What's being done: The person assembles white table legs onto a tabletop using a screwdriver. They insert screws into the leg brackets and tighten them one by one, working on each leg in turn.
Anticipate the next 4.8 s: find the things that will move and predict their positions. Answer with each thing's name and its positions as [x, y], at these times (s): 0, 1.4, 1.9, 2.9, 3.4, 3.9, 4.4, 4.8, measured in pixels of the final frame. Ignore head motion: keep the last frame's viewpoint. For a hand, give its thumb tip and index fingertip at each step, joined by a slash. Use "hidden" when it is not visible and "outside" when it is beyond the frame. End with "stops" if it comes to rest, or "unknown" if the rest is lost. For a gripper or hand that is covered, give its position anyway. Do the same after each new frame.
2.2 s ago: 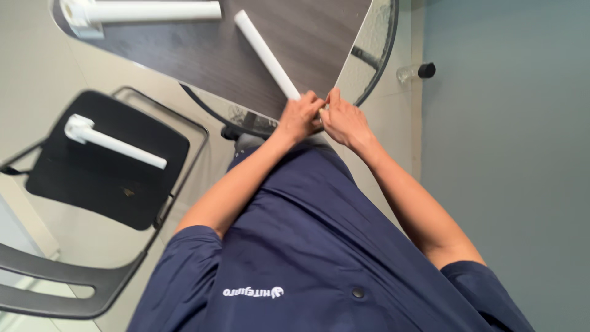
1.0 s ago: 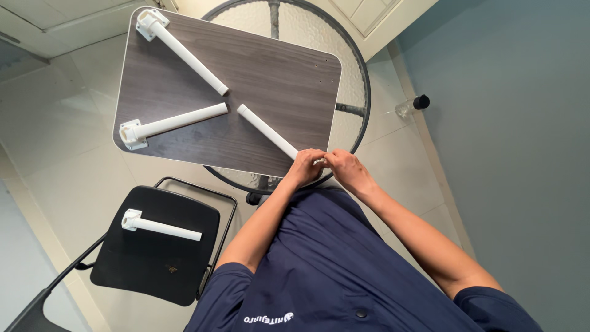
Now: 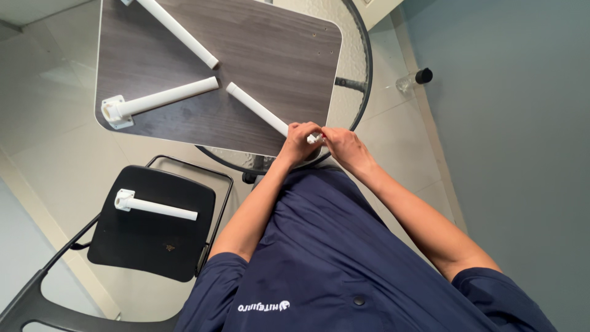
red and yellow screwdriver: [320, 136] [324, 146] [321, 145] [364, 163] [360, 155] [360, 150] [359, 151] [352, 151]
left hand: [323, 142]/[321, 133] [298, 159]/[306, 135] [299, 158]/[307, 135] [302, 154]/[309, 132] [308, 163]/[311, 130] [321, 159]/[319, 138] [320, 157]/[317, 138] [324, 154]/[315, 139]
right hand: [324, 140]/[326, 136] [335, 148]/[335, 149] [320, 149]/[330, 153] [363, 162]/[366, 163] [363, 162]/[362, 151] [359, 156]/[357, 145] [360, 157]/[358, 146] [352, 156]/[348, 146]

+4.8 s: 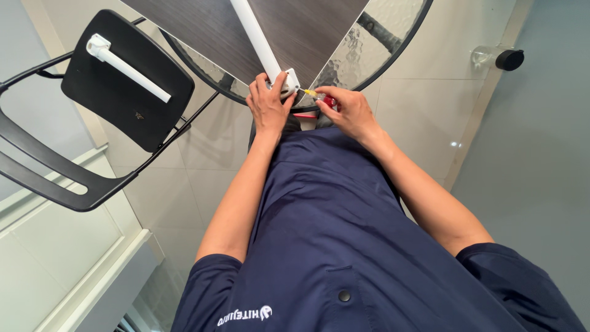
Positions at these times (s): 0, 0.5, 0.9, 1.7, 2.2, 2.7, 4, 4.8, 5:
red and yellow screwdriver: [320, 97] [311, 94] [308, 94] [297, 87] [282, 87] [276, 88] [274, 79] [321, 53] [338, 54]
left hand: [294, 96]/[284, 74] [291, 96]/[284, 72] [291, 96]/[283, 73] [292, 90]/[282, 70] [286, 84]/[277, 68] [285, 84]/[275, 68] [275, 79]/[264, 61] [284, 84]/[270, 56] [283, 84]/[268, 53]
right hand: [318, 103]/[317, 90] [311, 102]/[307, 89] [308, 99]/[305, 88] [300, 92]/[305, 86] [293, 81]/[295, 81] [290, 78]/[281, 75] [288, 76]/[290, 75] [326, 52]/[336, 57] [343, 53]/[348, 55]

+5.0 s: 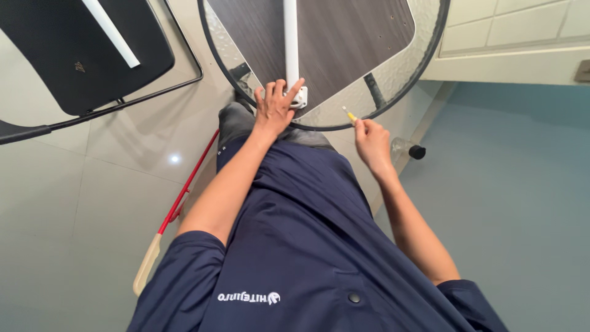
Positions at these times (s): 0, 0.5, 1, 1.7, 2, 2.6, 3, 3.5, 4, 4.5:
red and yellow screwdriver: [352, 118] [295, 114] [177, 47] [120, 15] [155, 28] [327, 99] [378, 113] [366, 97] [361, 92] [362, 91]
small metal screw: hidden hidden hidden hidden hidden hidden [353, 110] [343, 98] stops
left hand: [292, 110]/[301, 80] [260, 95]/[255, 71] [152, 69]/[142, 59] [127, 67]/[121, 62] [138, 65]/[129, 55] [271, 104]/[272, 93] [316, 121]/[314, 95] [318, 119]/[319, 94] [321, 119]/[324, 94] [321, 119]/[326, 97]
right hand: [358, 120]/[358, 124] [301, 121]/[298, 109] [178, 52]/[180, 49] [122, 18]/[119, 14] [145, 36]/[148, 34] [296, 100]/[298, 99] [358, 108]/[355, 106] [347, 98]/[343, 98] [344, 96]/[344, 96] [343, 99]/[347, 100]

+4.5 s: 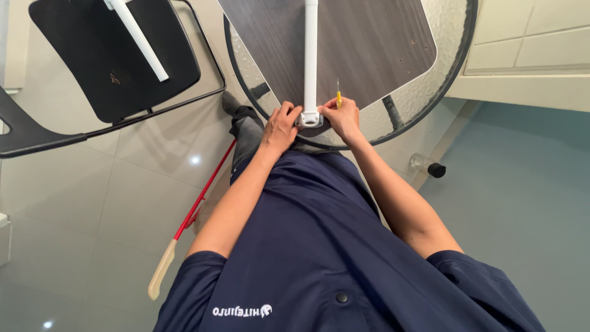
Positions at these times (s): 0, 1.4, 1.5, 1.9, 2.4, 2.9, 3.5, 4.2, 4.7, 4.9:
red and yellow screwdriver: [338, 99] [329, 121] [327, 119] [326, 113] [325, 105] [329, 110] [329, 106] [325, 105] stops
left hand: [300, 129]/[301, 107] [309, 132]/[306, 91] [308, 132]/[306, 91] [306, 130]/[303, 91] [305, 126]/[303, 91] [304, 124]/[308, 95] [330, 110]/[329, 102] [328, 110]/[332, 102] [319, 111]/[321, 91] [313, 109]/[316, 83]
right hand: [320, 108]/[326, 109] [330, 126]/[327, 114] [330, 124]/[325, 113] [323, 106]/[334, 104] [326, 103]/[338, 108] [330, 114]/[340, 116] [326, 108]/[332, 100] [334, 115]/[327, 104] [311, 100]/[326, 103] [315, 111]/[310, 96]

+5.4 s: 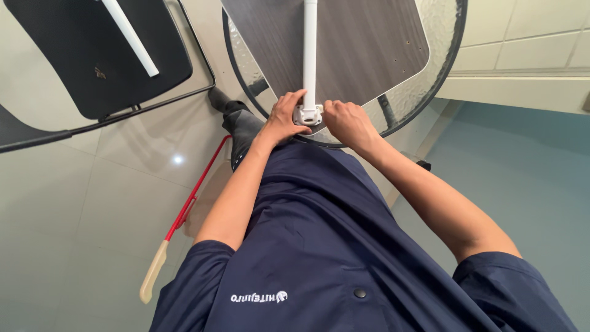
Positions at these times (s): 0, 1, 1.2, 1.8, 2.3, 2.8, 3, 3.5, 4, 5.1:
red and yellow screwdriver: [324, 110] [324, 104] [325, 105] [319, 103] [358, 85] [200, 85] [150, 85] [118, 55] [119, 53] [333, 113]
left hand: [308, 132]/[306, 90] [303, 123]/[303, 91] [304, 123]/[302, 91] [302, 122]/[299, 89] [270, 117]/[264, 93] [161, 114]/[154, 104] [132, 110]/[124, 102] [119, 113]/[113, 104] [134, 122]/[130, 114] [285, 121]/[284, 107]
right hand: [329, 114]/[335, 115] [325, 107]/[335, 110] [329, 108]/[336, 107] [322, 108]/[328, 103] [354, 92]/[358, 81] [175, 98]/[193, 101] [135, 92]/[156, 89] [109, 59]/[117, 55] [114, 55]/[115, 53] [316, 109]/[317, 107]

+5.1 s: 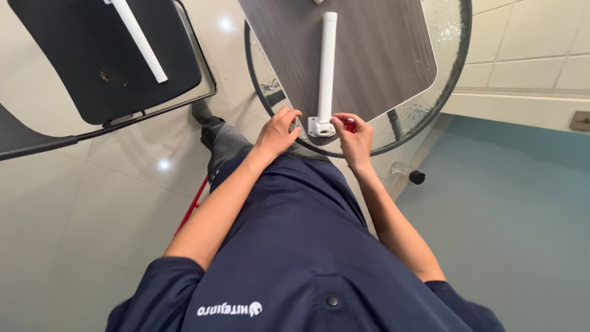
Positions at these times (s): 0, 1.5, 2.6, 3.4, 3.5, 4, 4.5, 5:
red and yellow screwdriver: [349, 124] [298, 148] [283, 138] [289, 118] [290, 118] [278, 111] [279, 108] [284, 108]
small metal screw: [331, 120] [291, 131] [279, 123] [271, 110] [271, 110] [270, 110] [272, 104] [272, 103]
left hand: [299, 128]/[300, 114] [271, 115]/[278, 108] [261, 113]/[266, 107] [271, 109]/[268, 108] stops
right hand: [333, 119]/[334, 117] [292, 133]/[292, 133] [281, 124]/[280, 128] [289, 119]/[298, 119] [290, 119]/[298, 119] [275, 109]/[282, 104] [279, 106]/[290, 116] [290, 109]/[294, 118]

